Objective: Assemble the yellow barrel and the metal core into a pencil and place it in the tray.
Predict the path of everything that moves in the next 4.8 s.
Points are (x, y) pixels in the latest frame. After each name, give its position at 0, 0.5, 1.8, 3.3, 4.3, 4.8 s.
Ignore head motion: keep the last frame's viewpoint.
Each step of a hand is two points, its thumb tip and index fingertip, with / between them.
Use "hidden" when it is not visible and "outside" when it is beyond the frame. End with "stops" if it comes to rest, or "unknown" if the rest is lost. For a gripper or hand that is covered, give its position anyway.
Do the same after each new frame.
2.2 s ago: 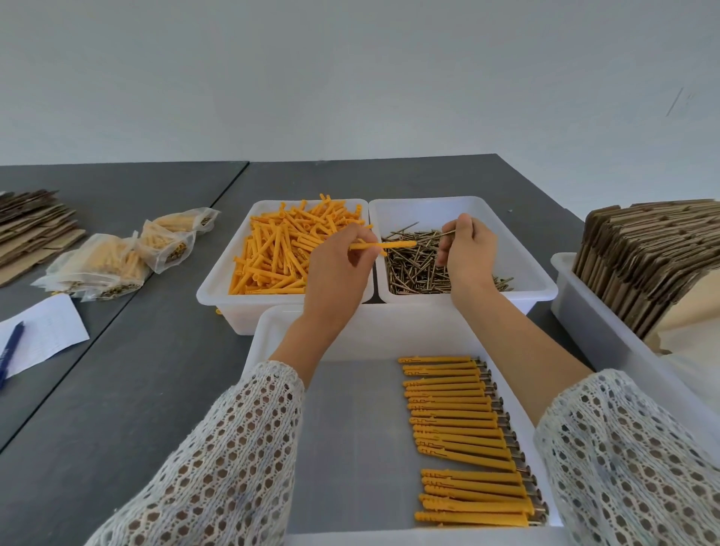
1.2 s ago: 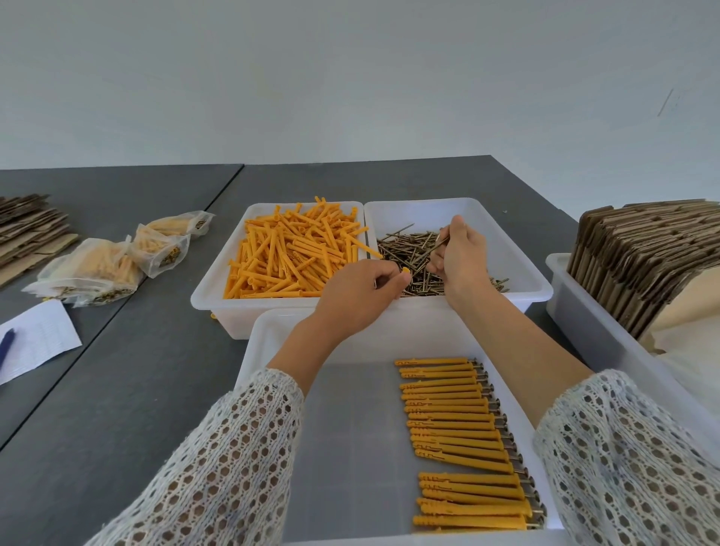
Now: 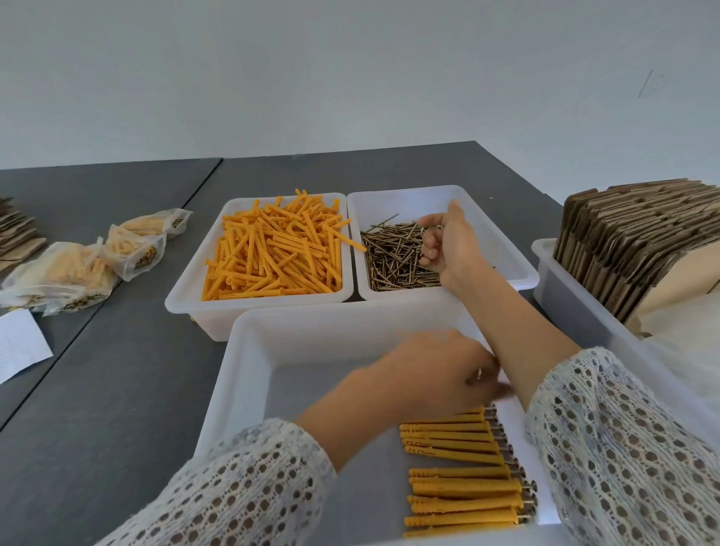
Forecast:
left hand: (508, 382)/(478, 390) (328, 261)/(325, 256) (330, 244)/(331, 247) (469, 405)/(449, 407) (463, 471)/(456, 459) (470, 471)/(460, 459)
right hand: (450, 206)/(419, 225) (399, 265)/(413, 278) (404, 234)/(404, 245) (462, 226)/(438, 228) (455, 225)/(431, 232) (452, 225)/(428, 233)

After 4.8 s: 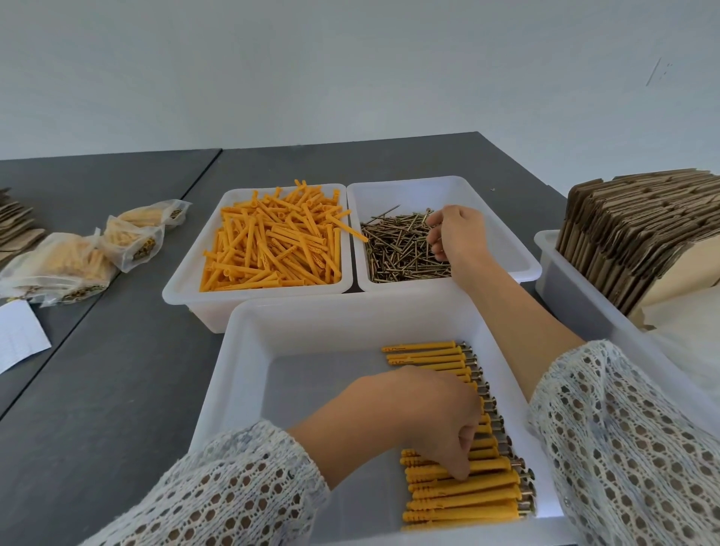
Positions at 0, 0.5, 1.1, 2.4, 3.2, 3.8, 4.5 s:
row of assembled yellow pencils: (458, 441) (459, 442) (452, 430) (455, 434) (454, 431) stops
left hand: (469, 463)/(458, 451) (424, 447)/(419, 428) (453, 399)/(436, 394) (450, 384)/(473, 392) (457, 379)/(473, 386) (327, 249)/(329, 245) (314, 257)/(319, 252)
right hand: (453, 216)/(428, 224) (451, 214)/(426, 223) (449, 215)/(425, 224) (445, 218)/(422, 228) (440, 225)/(420, 233) (426, 264)/(420, 261) (422, 214)/(421, 227)

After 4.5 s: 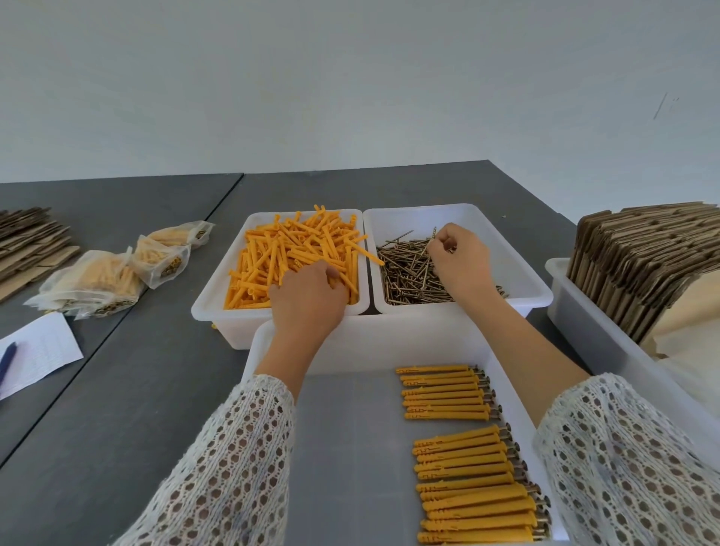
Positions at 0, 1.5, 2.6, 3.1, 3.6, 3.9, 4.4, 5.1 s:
yellow plastic barrel: (336, 276) (363, 268) hidden hidden hidden hidden hidden hidden
metal screw core: (432, 239) (395, 263) hidden hidden hidden hidden hidden hidden
left hand: (333, 279)/(338, 274) (344, 263)/(353, 257) (451, 409)/(442, 404) (481, 400)/(475, 399) (488, 405)/(491, 405) (491, 403)/(490, 404) (490, 405)/(487, 406) (466, 367)/(447, 373)
right hand: (437, 241)/(435, 252) (397, 264)/(393, 270) (473, 245)/(456, 239) (472, 247)/(451, 242) (471, 248)/(450, 243) stops

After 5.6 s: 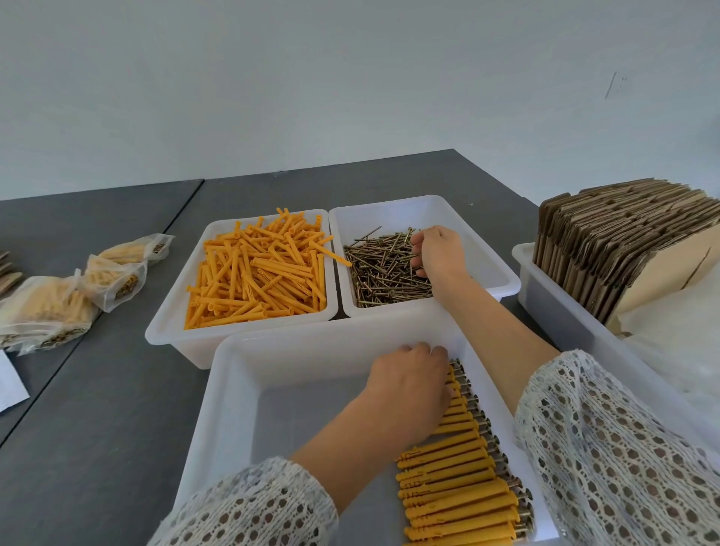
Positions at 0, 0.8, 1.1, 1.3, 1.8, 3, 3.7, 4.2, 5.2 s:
left hand: (452, 377)/(435, 362) (521, 448)/(458, 362) (525, 451)/(461, 366) (513, 449)/(458, 367) (508, 439)/(459, 365) (386, 417)/(382, 438) (391, 421)/(386, 444) (383, 434)/(383, 455) (286, 283)/(309, 269)
right hand: (434, 236)/(412, 240) (435, 237)/(412, 240) (433, 238)/(411, 240) (432, 239)/(410, 241) (433, 236)/(413, 242) (403, 265)/(408, 272) (404, 279)/(410, 279) (411, 284)/(408, 286) (408, 235)/(406, 245)

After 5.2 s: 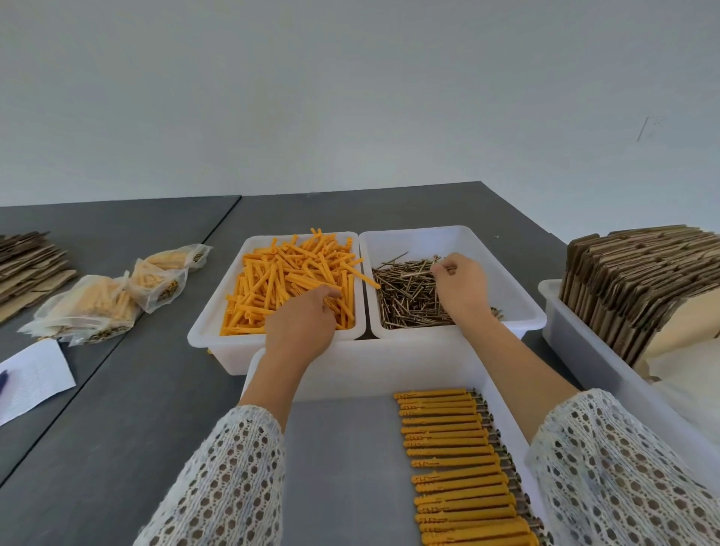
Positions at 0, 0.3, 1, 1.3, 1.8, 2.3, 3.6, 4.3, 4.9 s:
yellow plastic barrel: hidden (340, 307) (346, 270) (361, 280) (360, 279) (446, 400) hidden hidden hidden
metal screw core: (438, 263) (431, 236) (418, 263) (408, 261) (389, 254) (482, 370) hidden hidden hidden
row of assembled yellow pencils: (458, 468) (458, 468) (458, 468) (458, 468) (458, 468) (458, 468) (467, 488) (460, 472) (460, 472)
left hand: (318, 300)/(339, 288) (334, 301)/(345, 304) (331, 276)/(344, 273) (353, 283)/(362, 286) (358, 279)/(363, 283) (458, 401)/(452, 396) (507, 523)/(501, 497) (457, 326)/(449, 340) (328, 308)/(338, 287)
right hand: (436, 263)/(434, 272) (440, 245)/(430, 260) (402, 261)/(384, 272) (413, 244)/(399, 261) (375, 255)/(378, 264) (479, 268)/(463, 266) (468, 271)/(449, 269) (407, 307)/(408, 299) (420, 279)/(425, 294)

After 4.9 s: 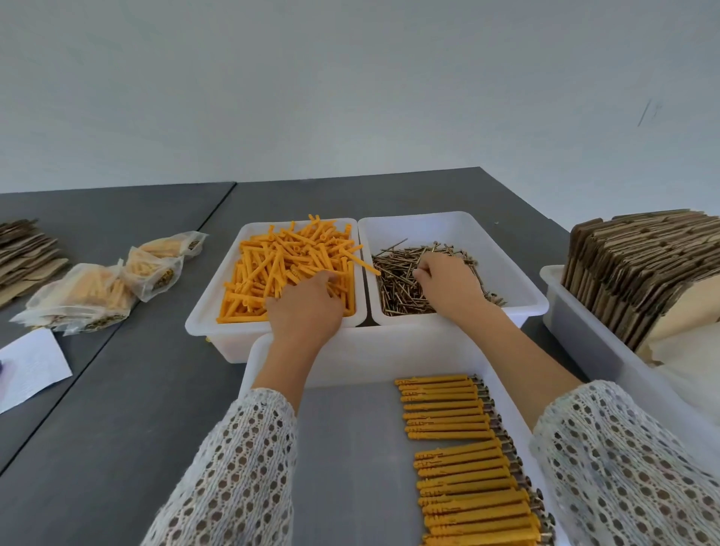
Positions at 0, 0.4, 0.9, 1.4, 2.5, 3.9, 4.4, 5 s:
yellow plastic barrel: hidden (327, 276) (350, 263) (360, 268) hidden hidden hidden hidden
metal screw core: hidden hidden hidden hidden hidden hidden (418, 233) (438, 234)
row of assembled yellow pencils: (462, 457) (462, 457) (462, 457) (462, 457) (471, 469) (461, 453) stops
left hand: (328, 295)/(338, 274) (329, 272)/(330, 273) (335, 267)/(342, 260) (343, 272)/(350, 262) (472, 485)/(467, 463) (311, 283)/(319, 280) (352, 272)/(356, 263) (357, 263)/(361, 263)
right hand: (420, 265)/(426, 281) (426, 231)/(408, 244) (450, 221)/(428, 233) (415, 232)/(397, 246) (479, 259)/(460, 252) (417, 285)/(427, 299) (422, 250)/(413, 250) (424, 248)/(413, 253)

